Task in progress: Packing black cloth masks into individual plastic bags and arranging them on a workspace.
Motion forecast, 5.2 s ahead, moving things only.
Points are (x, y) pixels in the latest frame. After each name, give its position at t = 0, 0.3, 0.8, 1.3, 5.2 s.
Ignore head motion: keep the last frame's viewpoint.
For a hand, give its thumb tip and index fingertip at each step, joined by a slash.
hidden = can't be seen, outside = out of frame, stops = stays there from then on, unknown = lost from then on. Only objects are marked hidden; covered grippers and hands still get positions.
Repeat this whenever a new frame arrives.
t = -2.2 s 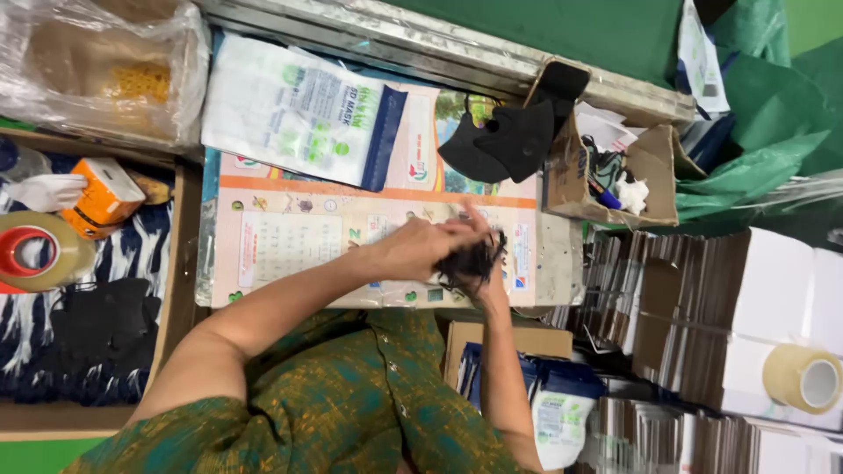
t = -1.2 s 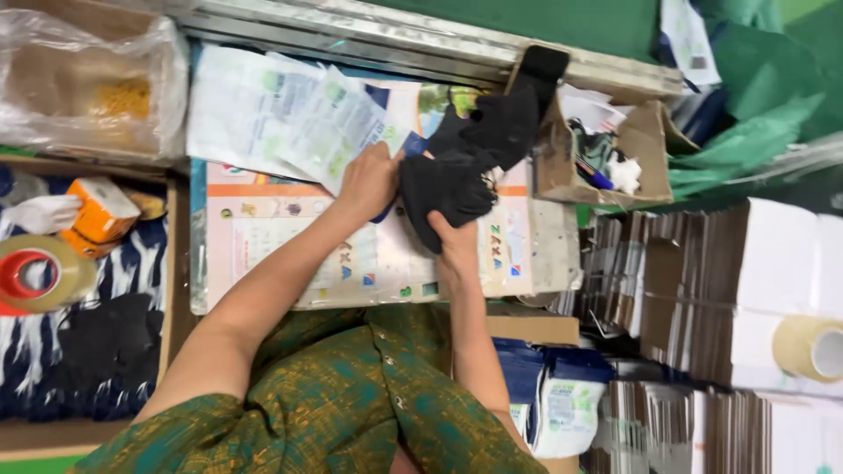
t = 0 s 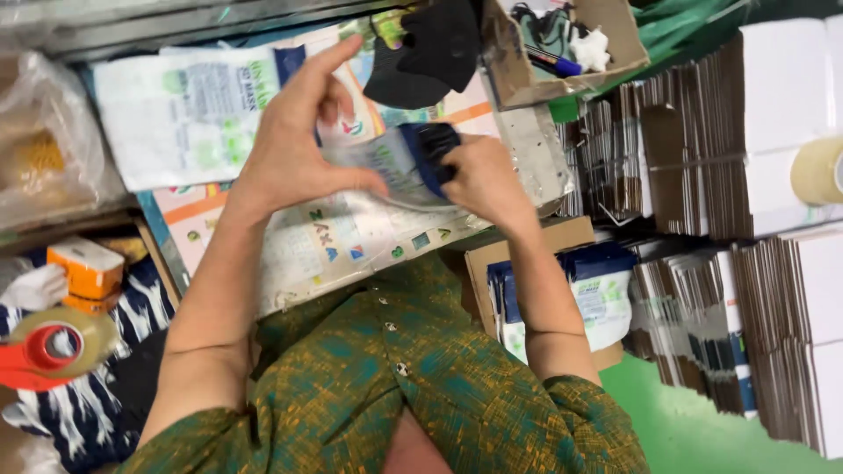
white and navy mask bag: (391, 169) (385, 188) (407, 177) (418, 179) hidden
left hand: (386, 171)/(361, 58) (398, 182)/(398, 146) (401, 171)/(406, 132) (406, 167)/(407, 152) unknown
right hand: (447, 178)/(444, 166) (420, 198)/(412, 178) (440, 178)/(449, 140) (441, 167)/(446, 133) (408, 55)/outside

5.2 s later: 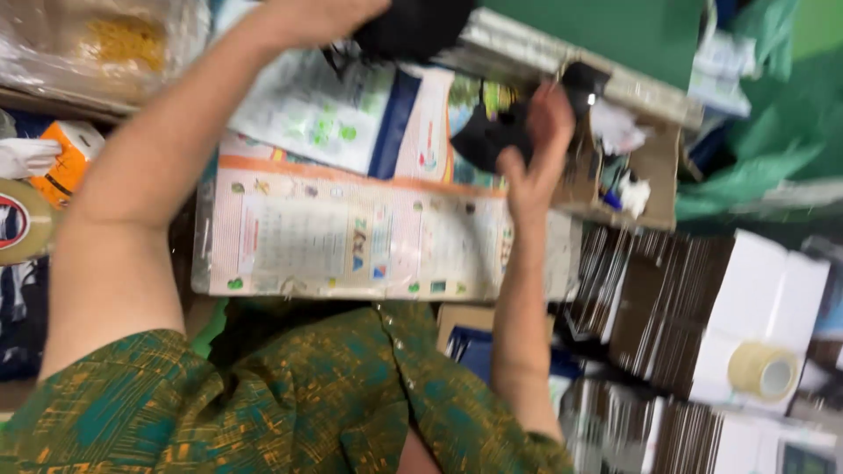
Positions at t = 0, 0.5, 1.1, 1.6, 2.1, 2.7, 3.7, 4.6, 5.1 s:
stack of black masks: hidden (597, 300) (477, 192) (448, 222) (458, 230) (482, 208) (506, 209) hidden hidden
white and navy mask bag: (323, 108) (323, 108) (323, 108) (323, 108) (323, 108) (350, 131) (435, 275) (487, 297) (469, 277)
right hand: (501, 156)/(544, 102) (538, 212)/(562, 179) (485, 227)/(562, 197) (439, 234)/(462, 209) (435, 255)/(442, 240) (462, 225)/(487, 200) (470, 243)/(482, 233) (515, 261)/(523, 272) (520, 252)/(525, 259)

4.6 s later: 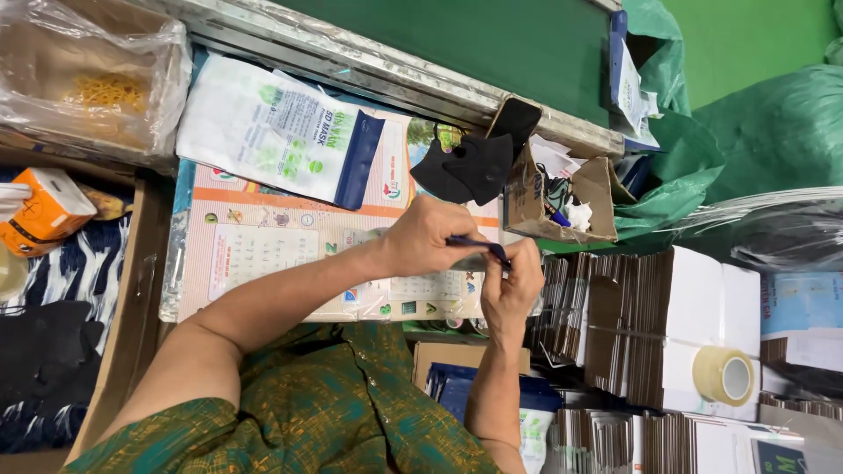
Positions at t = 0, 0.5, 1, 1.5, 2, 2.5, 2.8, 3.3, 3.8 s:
white and navy mask bag: (472, 250) (457, 235) (660, 69) (621, 56) stops
left hand: (482, 248)/(473, 241) (470, 219)/(465, 208) (353, 193)/(349, 164) (250, 283)/(239, 281) (260, 296)/(254, 297) (256, 329)/(255, 331) (261, 340)/(249, 346) (270, 348)/(243, 352) (293, 259)/(298, 216)
right hand: (491, 248)/(499, 257) (494, 239)/(499, 245) (647, 143)/(626, 135) (447, 176)/(439, 167) (411, 187)/(406, 181) (414, 186)/(411, 178) (418, 195)/(414, 186) (424, 195)/(421, 186) (418, 199)/(417, 188)

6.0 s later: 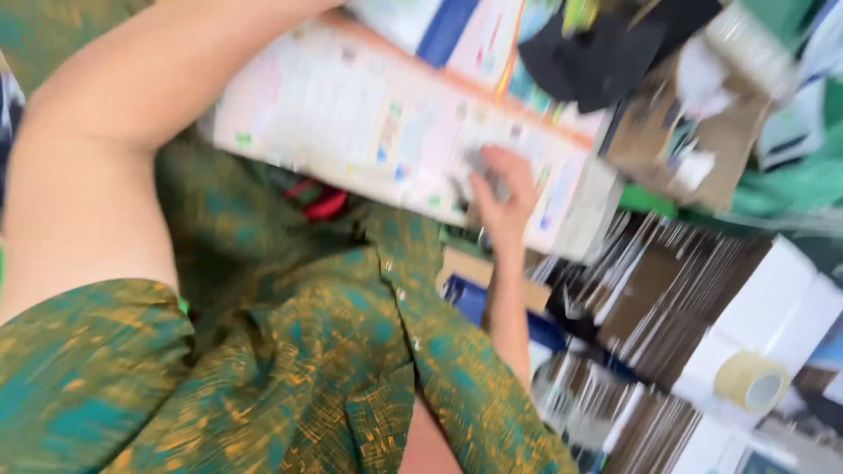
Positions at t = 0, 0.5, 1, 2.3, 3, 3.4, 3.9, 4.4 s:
stack of black masks: hidden hidden outside (469, 162) (527, 156) (594, 123) (504, 108) (478, 160)
large cardboard box of masks: hidden hidden hidden (35, 182) (33, 106) stops
right hand: (474, 176)/(485, 157) (460, 222)/(474, 202) (580, 191)/(654, 125) (489, 167)/(514, 138) (545, 169)/(578, 137) (591, 149)/(611, 138) (533, 157)/(639, 132) (468, 178)/(498, 150)

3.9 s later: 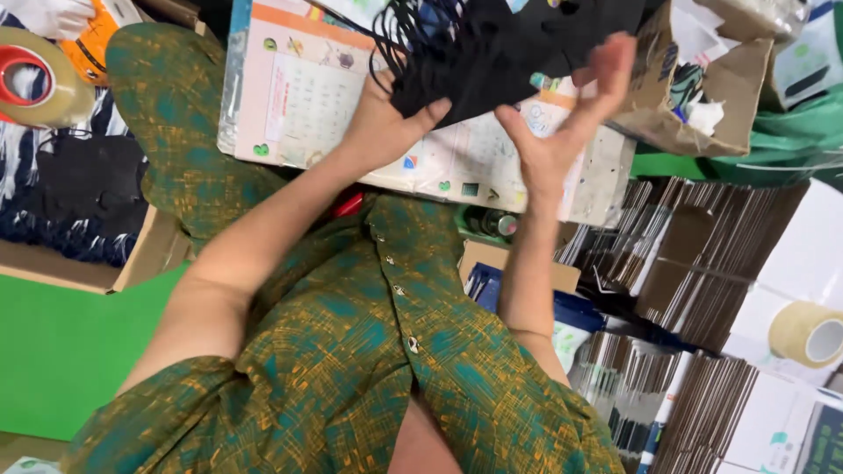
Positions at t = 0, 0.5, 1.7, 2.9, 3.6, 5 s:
stack of black masks: (468, 63) (459, 125) (568, 99) (565, 91) hidden hidden
white and navy mask bag: hidden hidden (378, 4) (534, 84) (561, 120) outside
left hand: (447, 112)/(445, 91) (452, 154)/(437, 76) (445, 44)/(440, 35) (582, 119)/outside (611, 117)/(609, 103) outside
right hand: (501, 104)/(610, 47) (456, 147)/(478, 110) (536, 111)/(576, 97) (545, 115)/(555, 106) (609, 114)/(630, 109) (592, 105)/(582, 107)

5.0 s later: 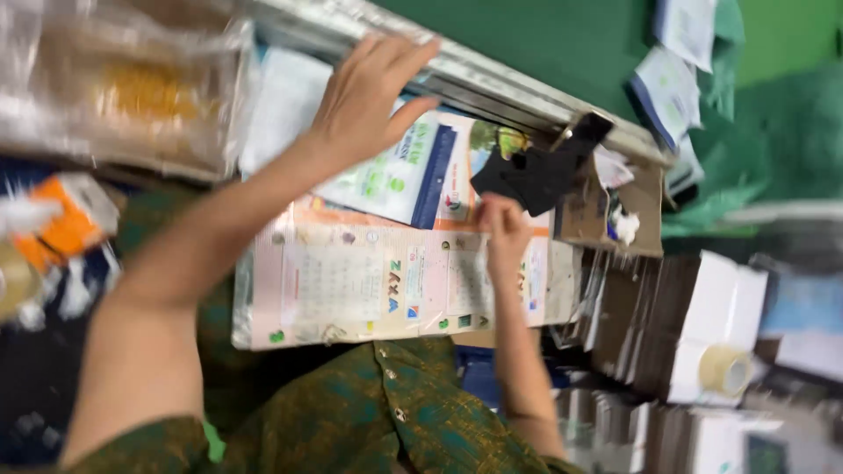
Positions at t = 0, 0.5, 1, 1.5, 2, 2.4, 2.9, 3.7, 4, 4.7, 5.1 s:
stack of black masks: hidden hidden hidden (546, 237) (452, 151) (428, 214) (432, 212) (475, 218) (516, 204) (462, 175) (488, 203)
white and navy mask bag: (362, 155) (362, 155) (362, 155) (362, 155) (362, 155) (362, 155) (362, 155) (362, 155) (386, 141) (442, 130) (523, 234)
right hand: (495, 205)/(489, 206) (426, 239)/(423, 248) (544, 135)/(576, 81) (530, 189)/(541, 148) (471, 180)/(491, 156) (424, 239)/(459, 191) (422, 234)/(435, 217) (449, 231)/(466, 212) (493, 214)/(522, 197) (455, 192)/(488, 167) (467, 216)/(474, 210)

